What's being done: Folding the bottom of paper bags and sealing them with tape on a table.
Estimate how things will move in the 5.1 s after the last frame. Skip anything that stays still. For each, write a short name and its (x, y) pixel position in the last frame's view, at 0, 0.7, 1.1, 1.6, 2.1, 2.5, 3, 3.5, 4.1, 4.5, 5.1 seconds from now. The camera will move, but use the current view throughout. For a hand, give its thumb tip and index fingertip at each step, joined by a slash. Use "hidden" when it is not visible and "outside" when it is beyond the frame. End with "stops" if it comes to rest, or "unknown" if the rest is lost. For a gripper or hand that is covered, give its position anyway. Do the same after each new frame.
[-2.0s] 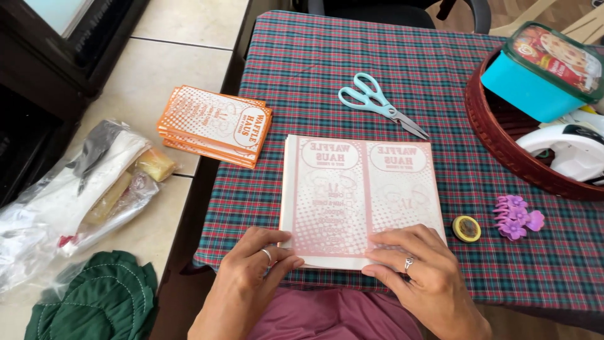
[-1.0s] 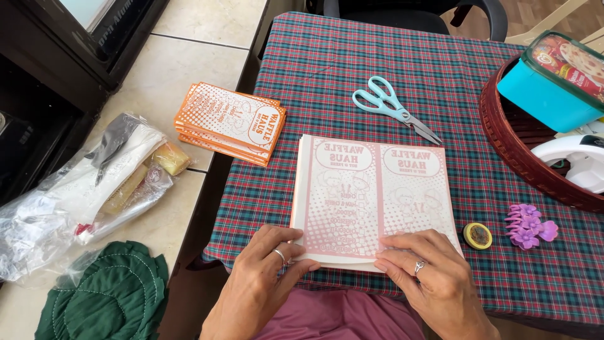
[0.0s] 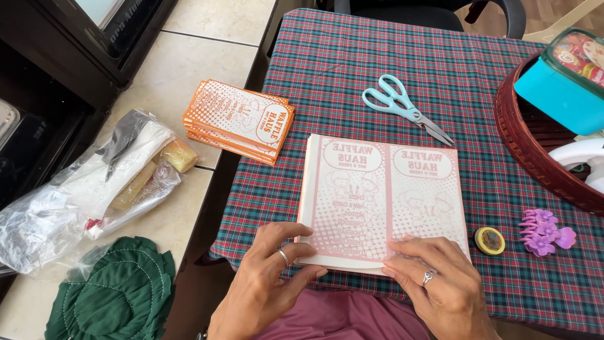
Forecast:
left hand: (324, 268)/(312, 254) (316, 266)/(313, 257) (320, 270)/(314, 257) (324, 253)/(317, 252) (322, 247)/(309, 249) (321, 247)/(311, 251) (322, 245)/(308, 248) (341, 267)/(340, 255) (344, 271)/(374, 251) (348, 270)/(393, 254) (344, 266)/(394, 253)
right hand: (385, 267)/(387, 260) (386, 272)/(388, 262) (385, 272)/(388, 262) (385, 264)/(387, 256) (390, 261)/(392, 255) (388, 259)/(393, 255) (387, 261)/(390, 256) (386, 262)/(392, 256) (411, 263)/(411, 258) (412, 263)/(419, 261) (431, 261)/(435, 260)

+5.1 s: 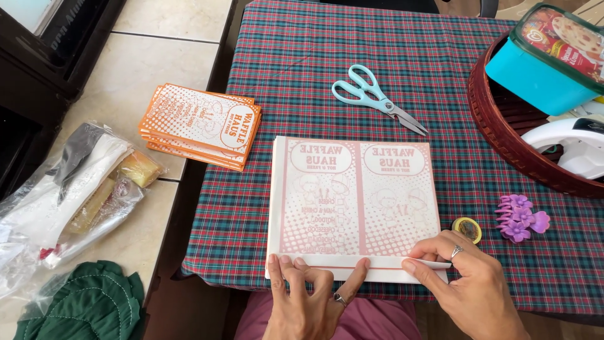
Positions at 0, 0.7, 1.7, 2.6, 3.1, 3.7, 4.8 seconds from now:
small yellow tape roll: (466, 230) (466, 230) (395, 274) (401, 280) (355, 273) (316, 268) (304, 272)
left hand: (319, 277)/(368, 261) (306, 271)/(367, 260) (324, 285)/(362, 260) (321, 286)/(363, 261) (310, 295)/(332, 261) (331, 294)/(324, 262) (311, 289)/(313, 280)
right hand: (408, 263)/(413, 262) (472, 244)/(473, 241) (384, 287)/(387, 267) (391, 287)/(400, 269) (346, 282)/(348, 259) (315, 296)/(341, 248) (360, 283)/(354, 269)

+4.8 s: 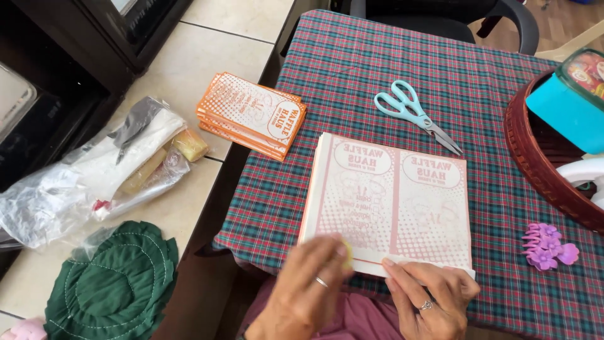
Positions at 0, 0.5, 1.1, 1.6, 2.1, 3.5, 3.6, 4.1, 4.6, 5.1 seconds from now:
Waffle Haus printed paper bag sheet: (395, 206) (395, 202) (396, 200) (397, 201) (395, 201) (389, 208) (382, 207) (379, 181) (385, 186) (387, 187)
small yellow tape roll: (342, 254) (311, 232) (326, 241) (385, 263) (422, 269) hidden hidden (489, 268) stops
left hand: (346, 271)/(348, 263) (319, 242)/(312, 229) (331, 259)/(325, 238) (370, 279)/(362, 253) (372, 276)/(361, 254) (339, 246)/(348, 237) (347, 264)/(358, 247) (397, 253)/(391, 239) (410, 265)/(390, 277) (437, 262)/(407, 259)
right hand: (391, 274)/(387, 261) (390, 273)/(388, 259) (384, 279)/(387, 258) (370, 274)/(383, 258) (406, 275)/(417, 265) (436, 251)/(435, 243) (439, 241)/(438, 229) (441, 261)/(440, 251) (442, 273)/(448, 264) (441, 267)/(444, 270)

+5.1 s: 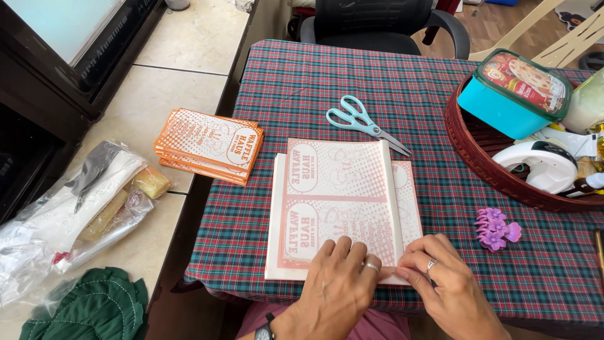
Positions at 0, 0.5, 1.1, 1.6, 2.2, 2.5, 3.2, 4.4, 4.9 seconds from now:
left hand: (391, 265)/(366, 267) (381, 260)/(363, 269) (377, 260)/(362, 268) (376, 263)/(366, 260) (366, 272)/(345, 265) (316, 263)/(296, 266) (297, 263)/(283, 268) (315, 293)/(322, 269) (482, 287)/(492, 279)
right hand: (399, 269)/(402, 271) (409, 269)/(408, 271) (404, 267)/(406, 273) (400, 270)/(415, 260) (387, 296)/(385, 280) (366, 302)/(368, 275) (376, 283)/(368, 275) (376, 289)/(363, 275) (383, 306)/(375, 290)

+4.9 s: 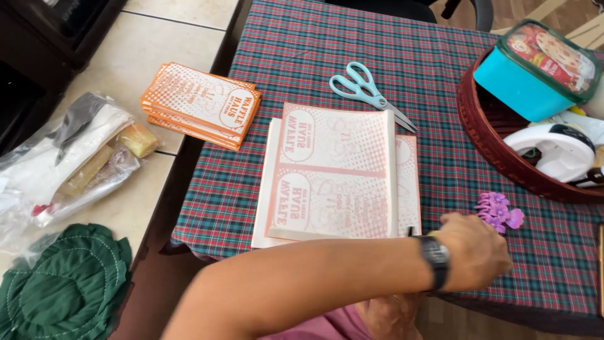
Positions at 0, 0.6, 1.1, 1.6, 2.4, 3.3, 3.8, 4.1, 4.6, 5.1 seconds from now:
Waffle Haus printed paper bag sheet: (333, 172) (341, 174) (338, 173) (341, 177) (348, 178) (342, 173) (340, 172) (332, 179) (331, 176) (320, 196)
small yellow tape roll: (438, 236) (334, 230) (223, 223) hidden hidden (361, 244) (383, 255) (451, 241) (398, 134) (439, 180)
left hand: (478, 270)/(488, 263) (369, 272)/(371, 244) (233, 228)/(242, 200) (254, 229)/(254, 206) (367, 261)/(361, 234) (339, 258)/(336, 233) (341, 257)/(337, 236) (369, 276)/(349, 256) (375, 263)/(382, 253) (383, 266)/(376, 266)
right hand: (374, 281)/(367, 265) (373, 272)/(366, 261) (373, 254)/(356, 248) (390, 263)/(366, 254) (409, 256)/(397, 260) (350, 253)/(358, 245) (368, 265)/(375, 254) (441, 240)/(452, 235) (385, 143)/(393, 134) (455, 181)/(464, 169)

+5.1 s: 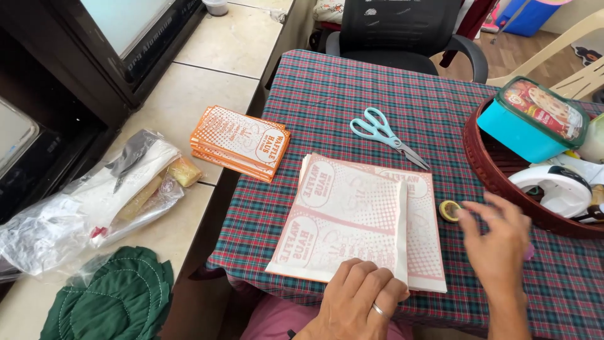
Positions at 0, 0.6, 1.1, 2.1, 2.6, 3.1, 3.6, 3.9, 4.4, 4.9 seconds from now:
Waffle Haus printed paper bag sheet: (347, 223) (338, 259) (334, 254) (333, 266) (333, 268) (402, 216) (369, 220) stops
left hand: (405, 285)/(399, 285) (393, 237)/(399, 235) (386, 222)/(389, 220) (373, 234)/(370, 226) (371, 234)/(369, 230) (415, 221)/(431, 220) (338, 273)/(341, 267) (340, 269)/(339, 266) (343, 268)/(339, 267) (343, 257)/(345, 256)
right hand: (461, 214)/(468, 203) (402, 261)/(406, 232) (411, 268)/(405, 238) (402, 282)/(405, 276) (399, 284)/(403, 277) (461, 234)/(483, 226) (392, 287)/(386, 281) (393, 283)/(384, 275) stops

